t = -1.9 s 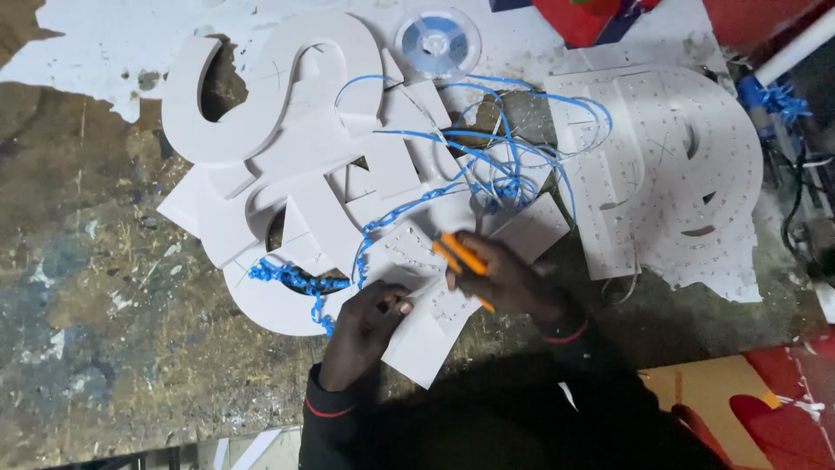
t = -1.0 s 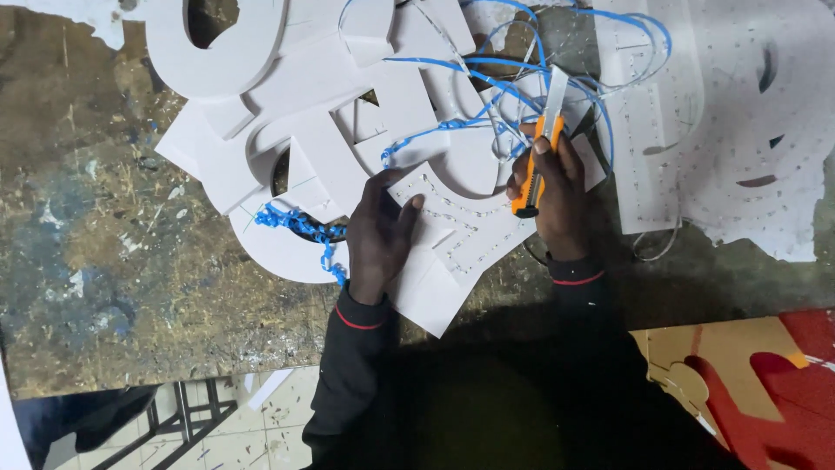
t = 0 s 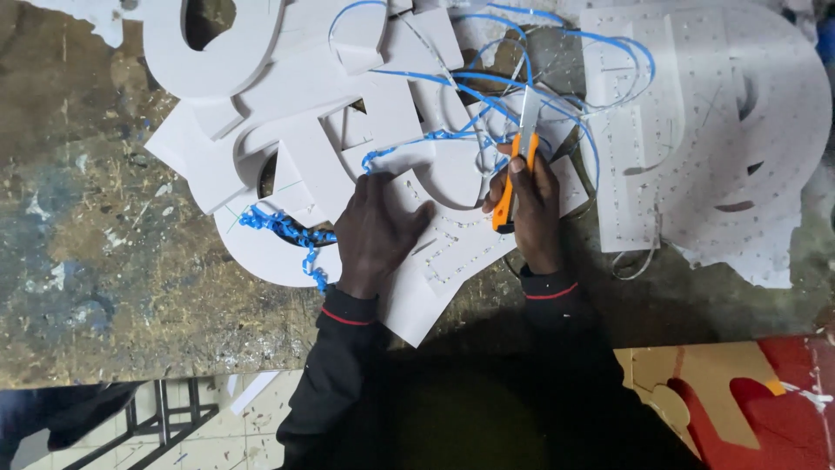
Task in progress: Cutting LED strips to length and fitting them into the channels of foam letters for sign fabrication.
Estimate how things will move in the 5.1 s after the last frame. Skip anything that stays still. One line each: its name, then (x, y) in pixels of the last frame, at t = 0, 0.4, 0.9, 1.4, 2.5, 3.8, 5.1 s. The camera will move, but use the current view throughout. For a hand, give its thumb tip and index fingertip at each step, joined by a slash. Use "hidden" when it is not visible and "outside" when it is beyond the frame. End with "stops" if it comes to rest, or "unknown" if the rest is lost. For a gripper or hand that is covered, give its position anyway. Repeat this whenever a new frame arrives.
orange utility knife: (517, 172) (513, 177) (540, 186) (520, 226) (520, 226) (520, 226) (538, 208)
white foam letter r with LEDs: (467, 242) (473, 249) (413, 168) (452, 130) (485, 146) (710, 116) (707, 111)
LED strip with blue backing: (509, 98) (509, 98) (509, 98) (509, 98) (509, 98) (509, 98) (490, 125)
left hand: (433, 202)/(394, 176) (428, 212)/(406, 212) (307, 195)/(313, 208) (361, 228)/(349, 225) (411, 210)/(403, 178) (446, 224)/(448, 209) (352, 196)/(351, 180)
right hand: (517, 165)/(499, 150) (511, 168)/(495, 154) (529, 190)/(541, 164) (420, 218)/(493, 144) (508, 221)/(512, 188) (668, 216)/(693, 200) (528, 210)/(543, 178)

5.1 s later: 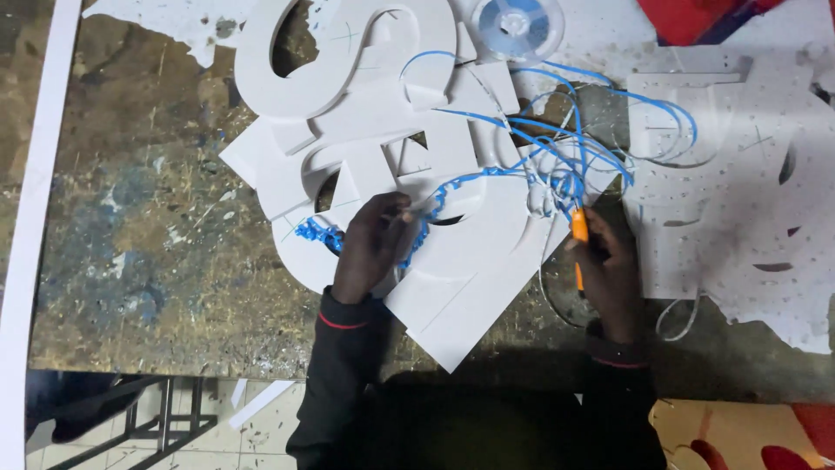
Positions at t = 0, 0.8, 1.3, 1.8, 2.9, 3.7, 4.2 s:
orange utility knife: (579, 242) (602, 227) (591, 240) (596, 236) (626, 228) (659, 218) (608, 246)
LED strip with blue backing: (555, 157) (537, 157) (537, 164) (541, 163) (556, 163) (523, 162) (535, 161)
left hand: (407, 212)/(406, 197) (252, 176)/(256, 172) (357, 212)/(355, 202) (394, 212)/(390, 198) (444, 240)/(448, 214) (397, 204)/(411, 210) (456, 245)/(464, 254)
right hand: (569, 243)/(585, 214) (594, 236)/(614, 206) (569, 247)/(610, 215) (576, 244)/(614, 215) (624, 226)/(646, 196) (645, 221)/(669, 204) (461, 223)/(450, 211)

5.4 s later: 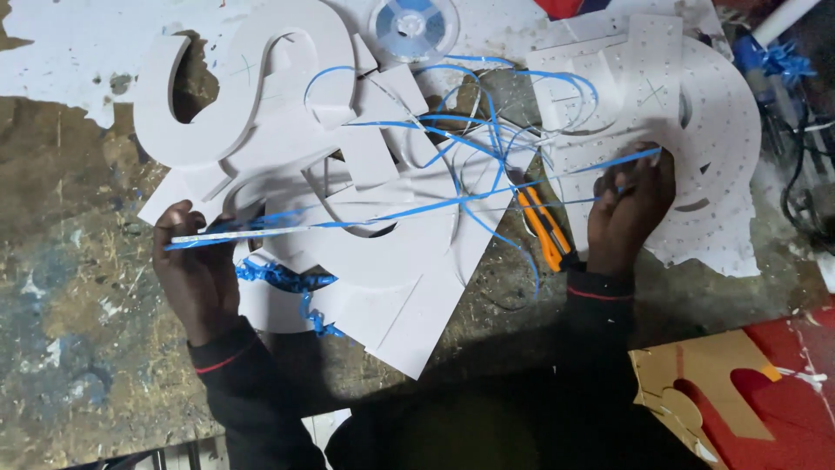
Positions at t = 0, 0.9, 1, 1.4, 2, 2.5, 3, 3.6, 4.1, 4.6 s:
white foam letter S: (244, 72) (244, 72) (244, 72) (244, 72) (244, 72) (243, 77) (250, 107) (359, 137) (243, 120) (235, 125)
LED strip with blue backing: (476, 163) (468, 153) (464, 148) (448, 145) (468, 155) (465, 135) (456, 138) (481, 161) (473, 130) (467, 131)
left hand: (175, 212)/(186, 208) (385, 238)/(366, 200) (404, 233)/(394, 205) (391, 233)/(388, 227) (298, 223)/(313, 193) (251, 117)/(223, 83) (303, 168)/(236, 138) (393, 267)/(368, 195) (350, 238)/(293, 189) (334, 241)/(276, 194)
right hand: (656, 151)/(636, 153) (430, 205)/(421, 205) (412, 219)/(405, 214) (381, 223)/(370, 203) (550, 126)/(546, 116) (452, 156)/(448, 152) (447, 162)/(442, 155) (512, 171)/(506, 160) (339, 135)/(337, 88) (370, 149)/(367, 126)

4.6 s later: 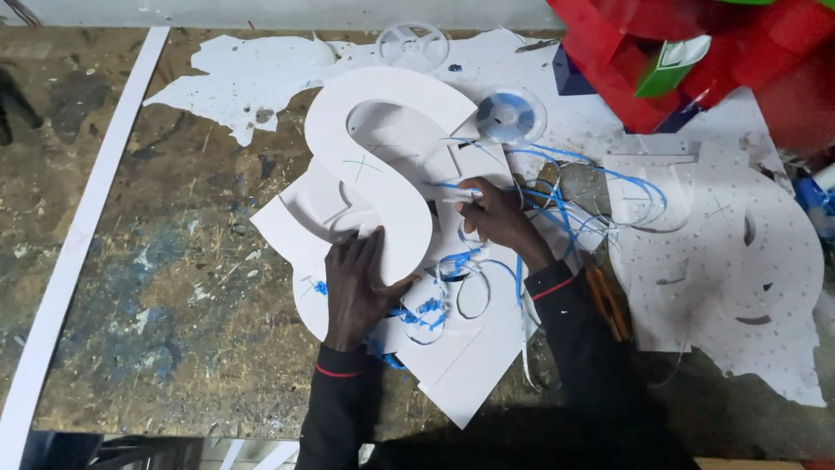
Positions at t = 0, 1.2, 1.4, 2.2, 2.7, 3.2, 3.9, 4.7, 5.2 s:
white foam letter S: (361, 166) (418, 169) (427, 183) (424, 187) (421, 190) (445, 220) (456, 224) stops
LED strip with blue backing: (548, 209) (548, 227) (549, 220) (544, 228) (547, 228) (555, 222) (563, 214) stops
left hand: (418, 277)/(378, 227) (505, 258)/(476, 208) (489, 275)/(472, 222) (482, 366)/(483, 321) (407, 289)/(390, 250) (441, 326)/(428, 301) (508, 277)/(500, 233) (504, 258)/(504, 221) (517, 257)/(516, 217)
right hand: (460, 207)/(458, 188) (616, 256)/(632, 237) (495, 269)/(491, 259) (471, 280)/(466, 262) (474, 275)/(469, 264) (499, 268)/(491, 253) (516, 264)/(518, 267) (511, 267)/(512, 269) (520, 259)/(518, 265)

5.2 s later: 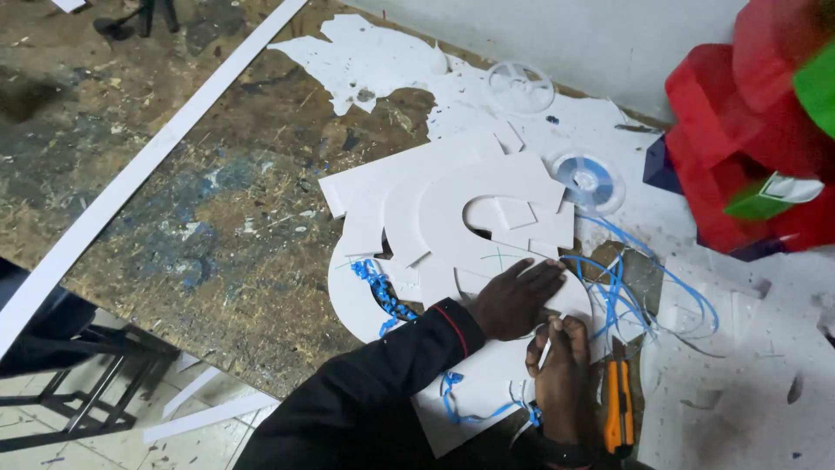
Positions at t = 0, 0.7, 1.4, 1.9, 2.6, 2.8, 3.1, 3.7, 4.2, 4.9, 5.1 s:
LED strip with blue backing: (616, 290) (620, 297) (619, 296) (624, 300) (624, 299) (629, 299) (625, 297) (642, 299) (633, 299) (623, 303) (627, 302)
left hand: (552, 316)/(565, 278) (518, 205)/(486, 162) (537, 240)/(550, 222) (550, 280)/(578, 300) (490, 363)/(491, 345) (484, 354)/(486, 347) (476, 349)/(468, 361) (497, 363)/(495, 366) (509, 371)/(503, 377) (499, 371)/(496, 377) (517, 388)/(509, 394)
right hand: (557, 318)/(552, 323) (547, 322)/(546, 329) (547, 323)/(544, 326) (582, 298)/(548, 296) (478, 358)/(478, 349) (484, 355)/(477, 349) (478, 355)/(488, 335) (512, 368)/(527, 339) (523, 367)/(534, 342) (575, 379)/(572, 356) (569, 365)/(558, 342)

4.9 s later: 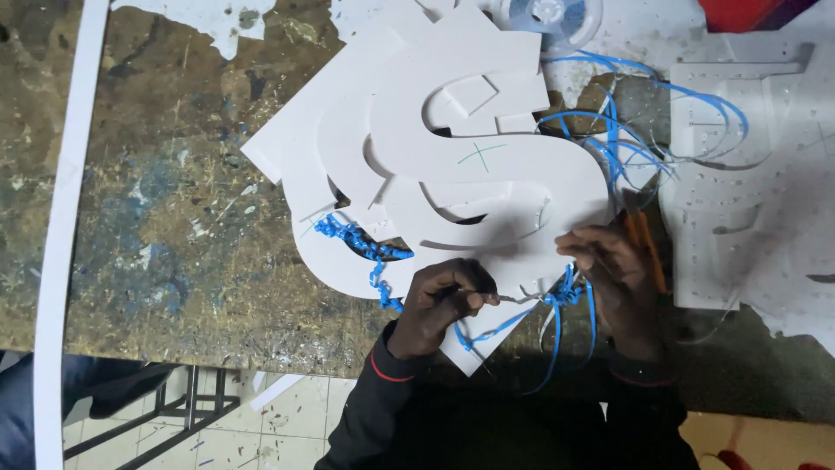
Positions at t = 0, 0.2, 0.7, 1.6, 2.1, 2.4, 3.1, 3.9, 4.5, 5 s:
white foam letter S: (479, 154) (479, 154) (479, 154) (479, 154) (479, 154) (479, 154) (469, 132) (465, 135) stops
LED strip with blue backing: (607, 163) (619, 152) (618, 154) (595, 155) (591, 146) (597, 145) (601, 147) (589, 155) stops
left hand: (484, 295)/(485, 301) (518, 295)/(512, 303) (514, 293)/(507, 300) (492, 298)/(493, 308) (460, 280)/(457, 276) (396, 265)/(394, 267) (419, 256)/(403, 227) (419, 273)/(407, 231) (410, 265)/(408, 231) (411, 256)/(409, 230)
right hand: (582, 259)/(574, 233) (572, 245)/(557, 221) (595, 216)/(573, 179) (502, 292)/(488, 272) (491, 279)/(484, 274) (508, 251)/(504, 248) (518, 228)/(514, 226) (433, 259)/(432, 263) stops

